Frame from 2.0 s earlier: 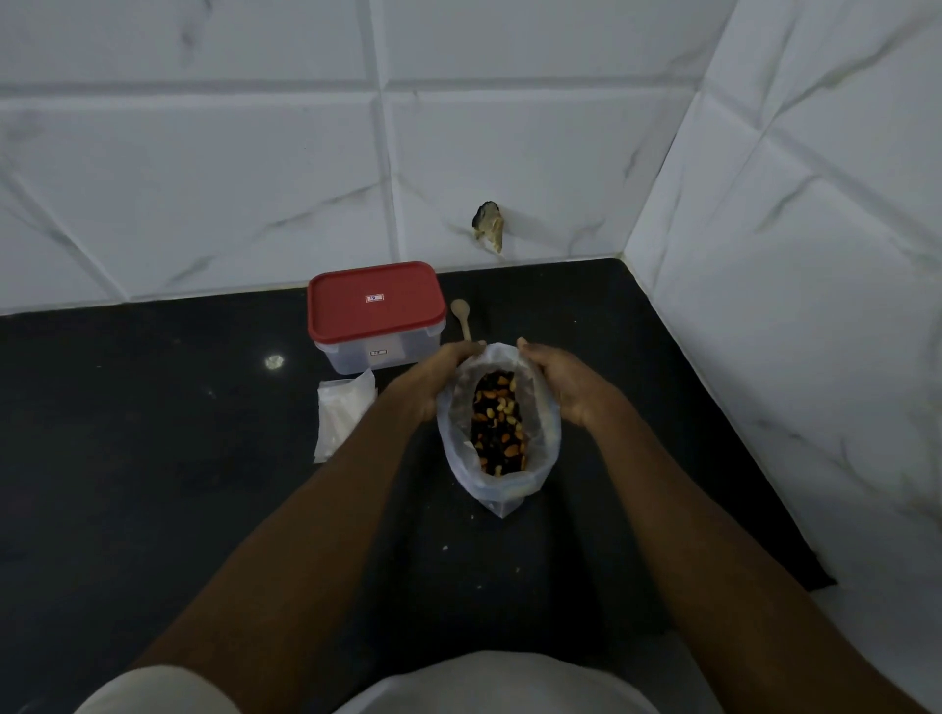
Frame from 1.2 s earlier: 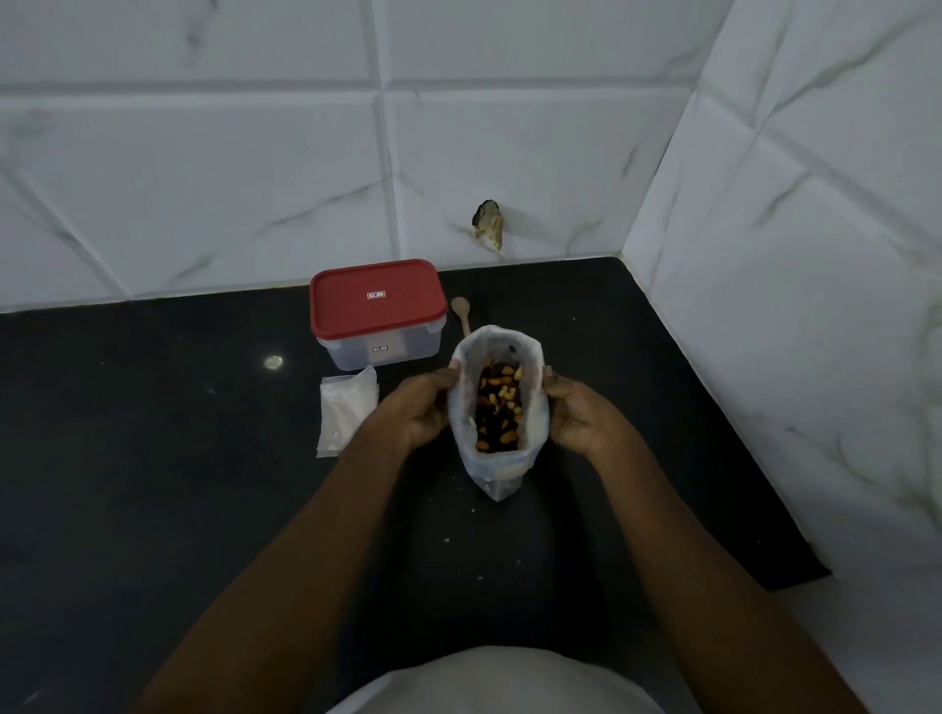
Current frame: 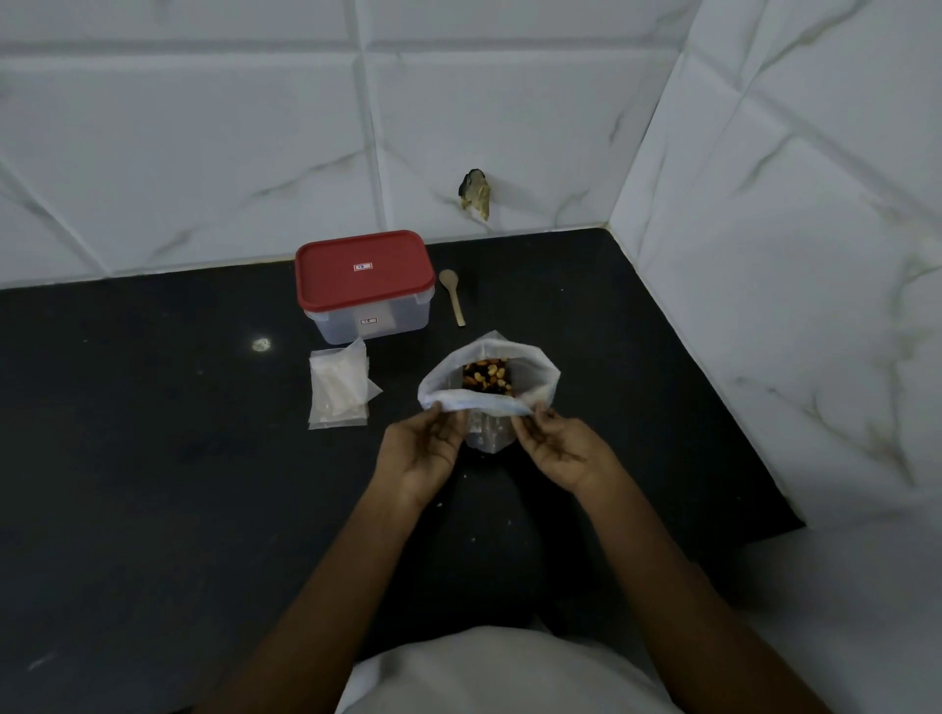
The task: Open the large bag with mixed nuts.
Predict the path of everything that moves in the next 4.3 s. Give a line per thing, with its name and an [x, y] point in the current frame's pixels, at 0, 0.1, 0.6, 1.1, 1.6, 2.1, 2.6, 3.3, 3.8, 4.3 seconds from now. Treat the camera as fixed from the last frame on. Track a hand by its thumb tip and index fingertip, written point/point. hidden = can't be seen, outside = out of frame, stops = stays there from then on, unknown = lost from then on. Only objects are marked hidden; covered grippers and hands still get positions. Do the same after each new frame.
left hand: [445, 408]/[457, 395] [447, 409]/[461, 393] [456, 427]/[463, 404] [442, 432]/[448, 405] [439, 395]/[457, 390] [459, 345]/[462, 347] [470, 334]/[471, 337] [453, 354]/[448, 370] [447, 366]/[459, 372] [458, 415]/[465, 418]
right hand: [528, 405]/[521, 397] [523, 408]/[515, 397] [519, 427]/[510, 411] [528, 398]/[503, 404] [528, 398]/[502, 405] [527, 345]/[520, 347] [515, 321]/[508, 326] [518, 375]/[516, 382] [521, 390]/[511, 386] [515, 422]/[506, 415]

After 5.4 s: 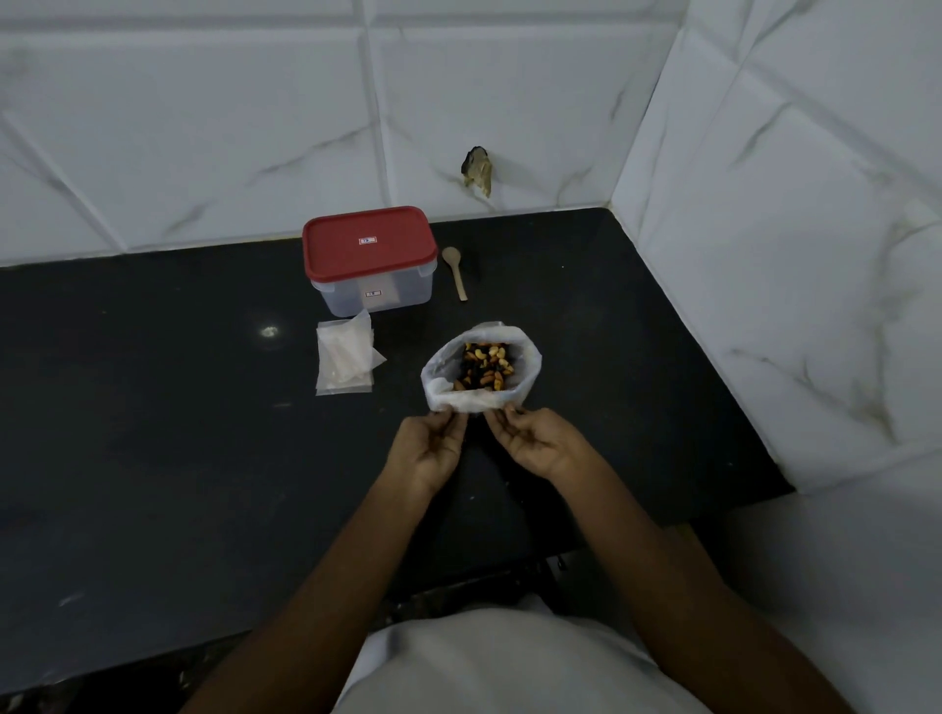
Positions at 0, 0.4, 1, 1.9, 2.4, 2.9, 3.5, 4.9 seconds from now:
left hand: [453, 411]/[461, 395] [453, 394]/[465, 395] [457, 360]/[454, 343] [464, 312]/[475, 328] [468, 311]/[471, 327] [452, 343]/[458, 349] [464, 391]/[460, 383] [457, 383]/[467, 403]
right hand: [501, 415]/[490, 398] [514, 387]/[496, 390] [515, 354]/[512, 343] [502, 315]/[497, 332] [495, 315]/[494, 324] [505, 355]/[496, 357] [515, 383]/[516, 380] [514, 411]/[504, 395]

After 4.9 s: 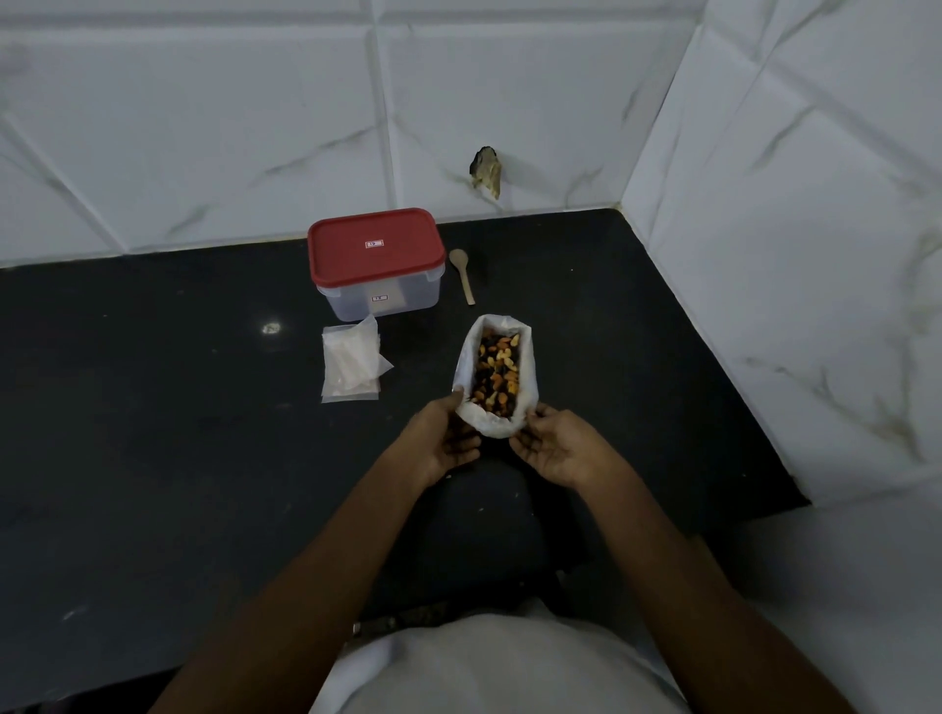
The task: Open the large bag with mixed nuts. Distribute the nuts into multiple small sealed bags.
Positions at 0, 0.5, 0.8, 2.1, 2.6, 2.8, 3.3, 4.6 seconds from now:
large plastic bag of mixed nuts: [496, 377] [502, 376] [506, 381] [506, 383] [515, 368] stops
left hand: [467, 392]/[476, 411] [473, 397]/[481, 403] [472, 391]/[481, 403] [473, 365]/[471, 353] [484, 338]/[472, 317] [498, 375]/[474, 349] [498, 376]/[480, 359] [502, 396]/[485, 363]
right hand: [524, 420]/[514, 404] [535, 397]/[524, 392] [535, 400]/[521, 399] [537, 346]/[529, 342] [540, 328]/[533, 326] [546, 359]/[541, 360] [543, 374]/[540, 387] [563, 380]/[559, 366]

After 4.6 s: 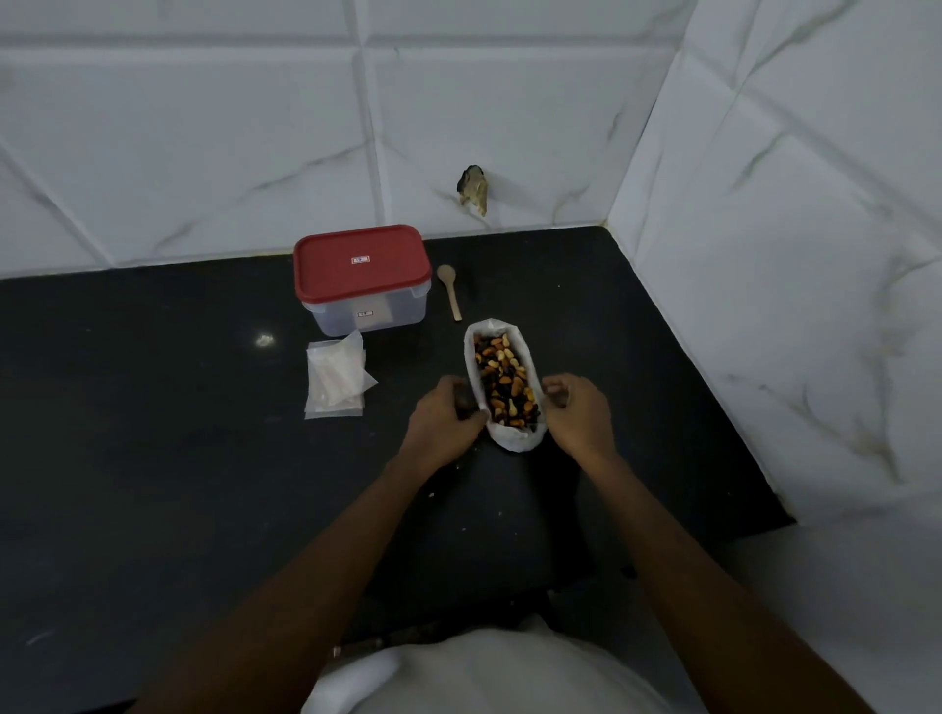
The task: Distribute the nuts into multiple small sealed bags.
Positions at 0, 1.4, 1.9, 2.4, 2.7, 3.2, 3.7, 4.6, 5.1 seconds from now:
small clear zip bag: [340, 371] [385, 351] [417, 375] [435, 364] [434, 379] [433, 386] [423, 380] [391, 367] [403, 350]
left hand: [485, 413]/[470, 379] [369, 345]/[367, 337] [405, 359]/[385, 345] [417, 354]/[423, 359] [410, 366]/[415, 373] [413, 378]/[408, 377] [438, 403]/[415, 345] [405, 358]/[399, 341] [425, 349]/[405, 323]
right hand: [547, 396]/[544, 383] [399, 338]/[395, 334] [433, 363]/[428, 364] [432, 368]/[430, 376] [449, 359]/[444, 369] [453, 373]/[451, 372] [440, 364]/[427, 365] [464, 322]/[457, 321] [444, 311]/[456, 297]

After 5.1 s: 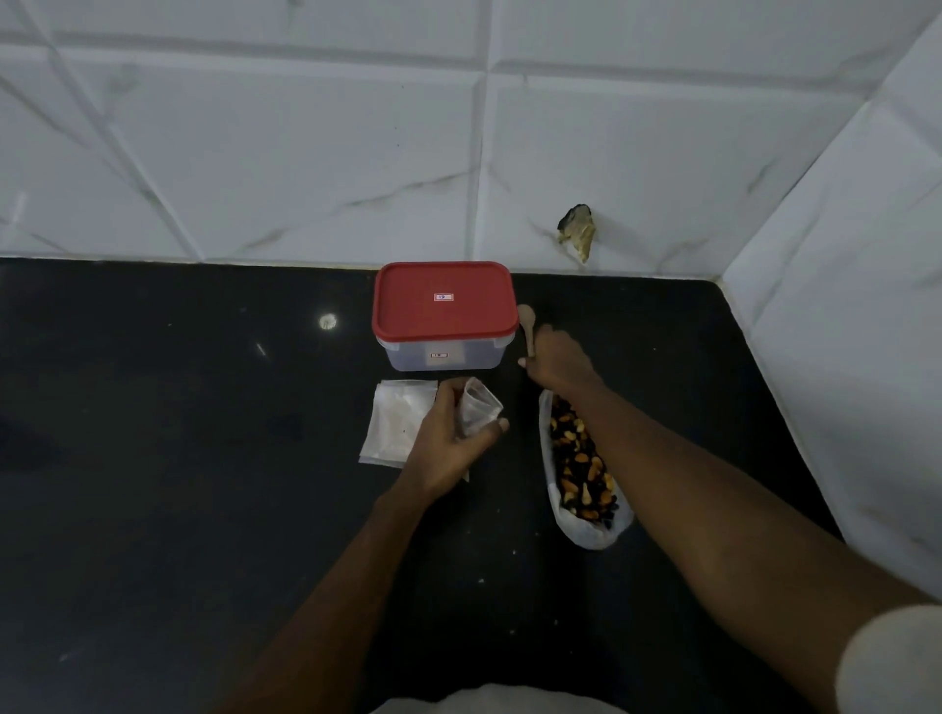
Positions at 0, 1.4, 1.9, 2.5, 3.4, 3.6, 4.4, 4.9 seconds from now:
small clear zip bag: [475, 411] [532, 473] [532, 496] [538, 503] [535, 501] [534, 501] [531, 491] [542, 472]
small wooden spoon: [528, 331] [658, 430] [657, 466] [657, 482] [636, 486] [638, 486] [648, 486] [634, 462]
left hand: [502, 420]/[483, 383] [556, 500]/[549, 458] [548, 527]/[548, 481] [553, 531]/[554, 484] [551, 528]/[554, 485] [551, 529]/[553, 484] [563, 523]/[561, 474] [567, 500]/[562, 453]
right hand: [522, 361]/[537, 345] [676, 400]/[677, 415] [669, 436]/[669, 447] [671, 456]/[670, 470] [655, 467]/[643, 476] [661, 469]/[648, 478] [673, 470]/[658, 479] [660, 444]/[643, 454]

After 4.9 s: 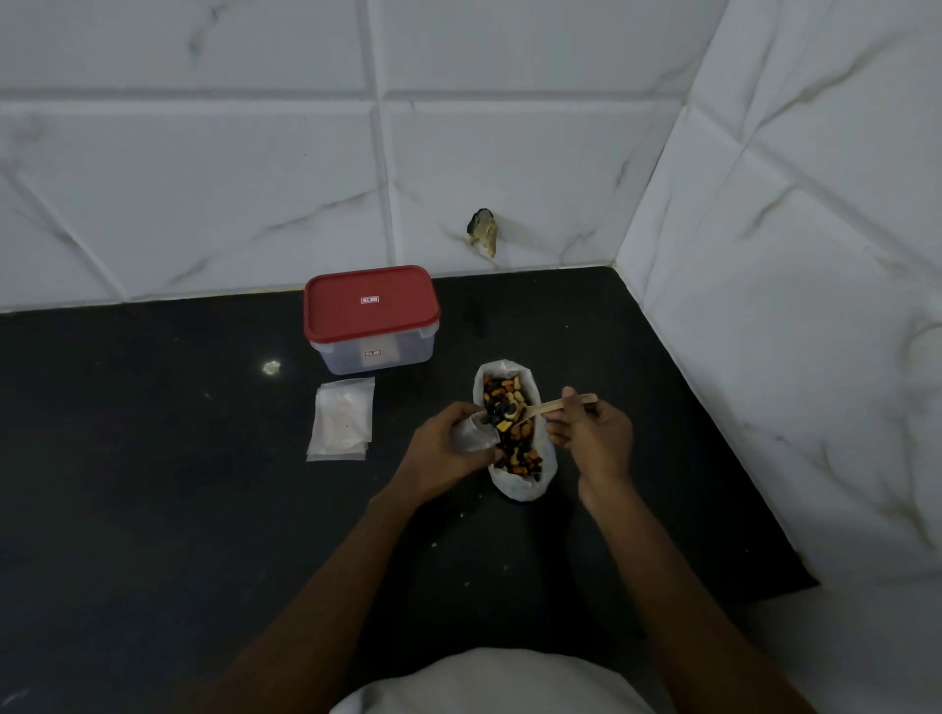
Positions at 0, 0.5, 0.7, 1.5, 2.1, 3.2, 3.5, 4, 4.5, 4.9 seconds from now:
small clear zip bag: [474, 433] [472, 423] [464, 422] [476, 446] [476, 449] [469, 424] [457, 435] [450, 442] [433, 442] [432, 438]
small wooden spoon: [548, 408] [497, 398] [506, 390] [552, 415] [552, 428] [497, 409] [556, 416] [552, 421] [538, 428] [558, 431]
left hand: [498, 453]/[489, 414] [495, 442]/[485, 406] [487, 439]/[475, 406] [495, 469]/[486, 431] [494, 469]/[485, 429] [489, 445]/[477, 407] [480, 452]/[468, 417] [476, 458]/[460, 419] [457, 412]/[432, 399] [411, 402]/[438, 401]
right hand: [568, 392]/[557, 404] [516, 396]/[505, 386] [529, 383]/[523, 378] [562, 396]/[566, 407] [571, 416]/[560, 428] [525, 411]/[516, 400] [576, 397]/[576, 407] [570, 401]/[571, 416] [557, 419]/[589, 420] [445, 423]/[449, 408]

